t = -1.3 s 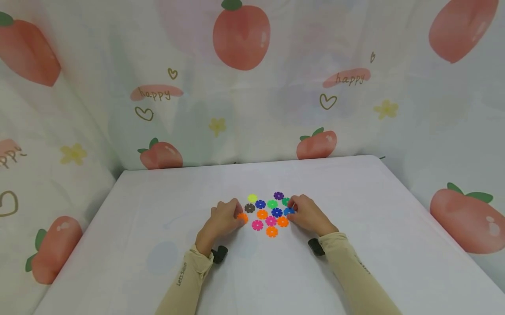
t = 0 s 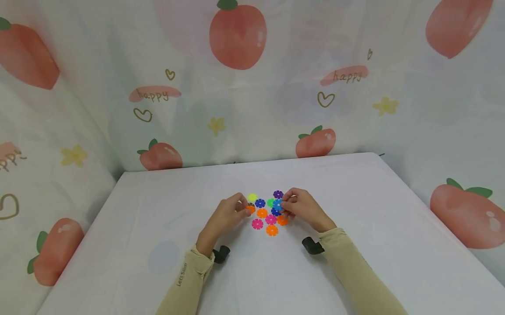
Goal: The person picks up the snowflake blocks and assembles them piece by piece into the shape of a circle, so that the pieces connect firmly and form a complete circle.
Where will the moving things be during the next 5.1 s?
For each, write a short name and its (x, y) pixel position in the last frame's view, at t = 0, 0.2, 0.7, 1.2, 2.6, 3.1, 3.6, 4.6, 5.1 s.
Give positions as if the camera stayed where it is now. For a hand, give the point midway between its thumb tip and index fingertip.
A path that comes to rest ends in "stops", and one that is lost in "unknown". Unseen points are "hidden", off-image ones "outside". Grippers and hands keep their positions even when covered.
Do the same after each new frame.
orange snowflake block: (250, 208) (253, 209) (260, 210) (261, 208) (246, 196) (242, 194) (244, 197) (250, 201) (252, 201)
light blue snowflake block: (279, 205) (275, 205) (270, 207) (269, 204) (253, 195) (250, 193) (252, 195) (258, 200) (260, 200)
pink snowflake block: (257, 224) (257, 224) (257, 224) (257, 224) (257, 224) (256, 223) (262, 222) (268, 201) (268, 200)
left hand: (258, 209) (261, 210) (266, 210) (267, 209) (257, 198) (252, 197) (254, 199) (261, 203) (264, 203)
right hand: (291, 202) (287, 203) (283, 204) (282, 202) (276, 202) (266, 224) (273, 220) (278, 200) (278, 202)

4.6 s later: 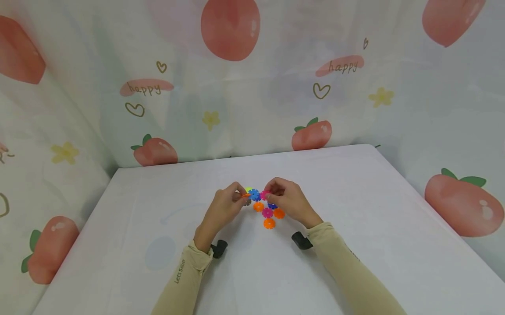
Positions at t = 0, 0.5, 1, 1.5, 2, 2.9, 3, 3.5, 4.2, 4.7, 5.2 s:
orange snowflake block: (246, 196) (248, 196) (250, 197) (246, 202) (243, 207) (240, 207) (241, 207) (242, 209) (245, 210) stops
light blue snowflake block: (254, 194) (256, 195) (258, 195) (258, 194) (250, 200) (247, 201) (247, 201) (247, 203) (252, 205) stops
pink snowflake block: (264, 195) (264, 195) (266, 195) (266, 193) (257, 197) (254, 196) (254, 197) (254, 198) (257, 201) stops
orange snowflake block: (279, 214) (279, 214) (279, 214) (279, 214) (279, 214) (278, 212) (279, 212) (283, 212) (274, 197) (269, 197) (265, 198)
right hand: (274, 194) (274, 196) (275, 196) (275, 195) (269, 199) (286, 212) (287, 212) (291, 211) (284, 193) (279, 194) (276, 195)

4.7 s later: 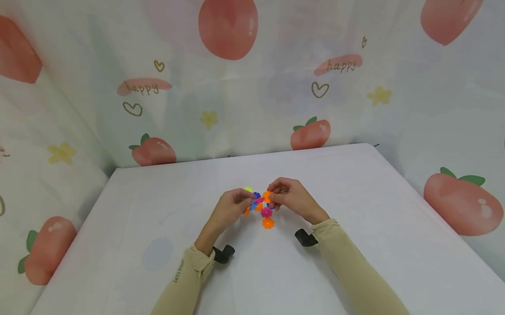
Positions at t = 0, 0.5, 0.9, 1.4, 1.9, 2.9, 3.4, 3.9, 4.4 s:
orange snowflake block: (247, 211) (244, 210) (242, 221) (242, 230) (243, 232) stops
light blue snowflake block: (253, 205) (250, 205) (244, 212) (241, 220) (240, 223) stops
pink snowflake block: (258, 200) (255, 200) (249, 206) (245, 212) (244, 214) (244, 214) stops
orange snowflake block: (267, 197) (263, 198) (255, 201) (251, 205) (248, 207) (249, 207) stops
dark blue snowflake block: (271, 206) (271, 206) (271, 206) (271, 206) (271, 206) (276, 204) (276, 200) (265, 201) (260, 204)
right hand: (278, 194) (274, 194) (266, 196) (263, 199) (277, 199) (284, 204) (284, 199) (275, 202) (270, 205)

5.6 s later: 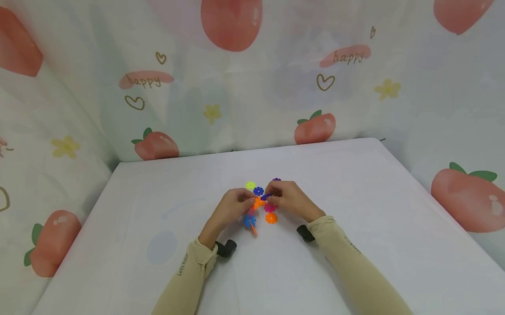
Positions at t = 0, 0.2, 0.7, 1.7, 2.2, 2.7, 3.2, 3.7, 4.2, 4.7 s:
light blue snowflake block: (249, 221) (249, 220) (249, 221) (249, 221) (247, 221) (239, 223) (238, 225) (247, 224) (243, 226) (244, 227)
pink snowflake block: (252, 212) (251, 211) (252, 211) (251, 211) (250, 212) (240, 213) (238, 215) (245, 215) stops
orange snowflake block: (256, 203) (256, 203) (257, 204) (255, 203) (255, 206) (243, 207) (239, 208) (242, 209) (244, 211) (246, 211)
dark blue snowflake block: (265, 197) (263, 199) (260, 199) (261, 199) (258, 200) (247, 199) (244, 199) (245, 203) (248, 202) (251, 203)
left hand: (265, 200) (265, 199) (265, 200) (264, 199) (264, 200) (252, 201) (250, 199) (253, 205) stops
right hand: (275, 198) (272, 201) (270, 201) (271, 201) (269, 200) (266, 191) (255, 195) (264, 194) (270, 193) (269, 193)

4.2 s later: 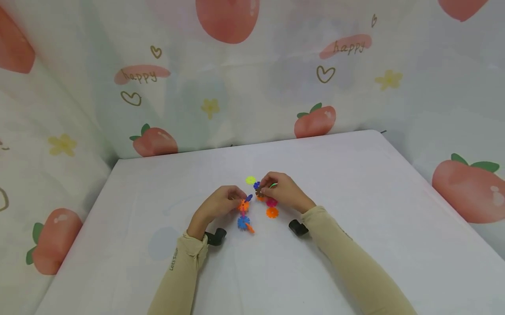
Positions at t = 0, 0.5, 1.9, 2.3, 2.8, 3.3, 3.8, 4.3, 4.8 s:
orange snowflake block: (250, 229) (250, 231) (253, 231) (252, 230) (256, 233) (259, 235) stops
light blue snowflake block: (244, 222) (244, 223) (245, 225) (245, 223) (248, 227) (250, 232) stops
pink snowflake block: (244, 214) (245, 214) (246, 216) (245, 214) (246, 218) (247, 223) stops
orange snowflake block: (245, 207) (247, 207) (248, 209) (247, 207) (246, 209) (245, 214) stops
gray snowflake block: (259, 192) (257, 192) (256, 195) (255, 194) (254, 193) (253, 198) stops
right hand: (270, 188) (269, 189) (266, 191) (266, 191) (264, 190) (276, 178) (290, 175) (295, 180) (290, 182)

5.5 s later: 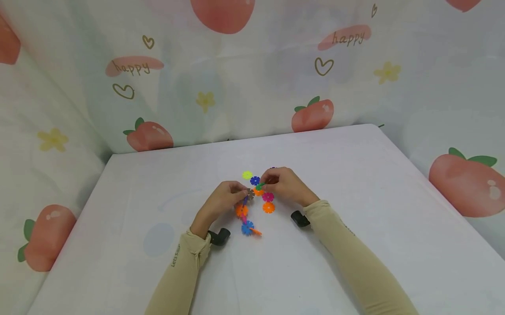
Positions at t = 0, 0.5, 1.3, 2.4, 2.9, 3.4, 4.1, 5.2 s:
green snowflake block: (260, 187) (255, 190) (252, 192) (250, 195) (251, 195) (252, 195) (253, 197) (248, 195)
dark blue snowflake block: (255, 180) (255, 180) (255, 180) (256, 180) (262, 182) (259, 189) (257, 192) (253, 191)

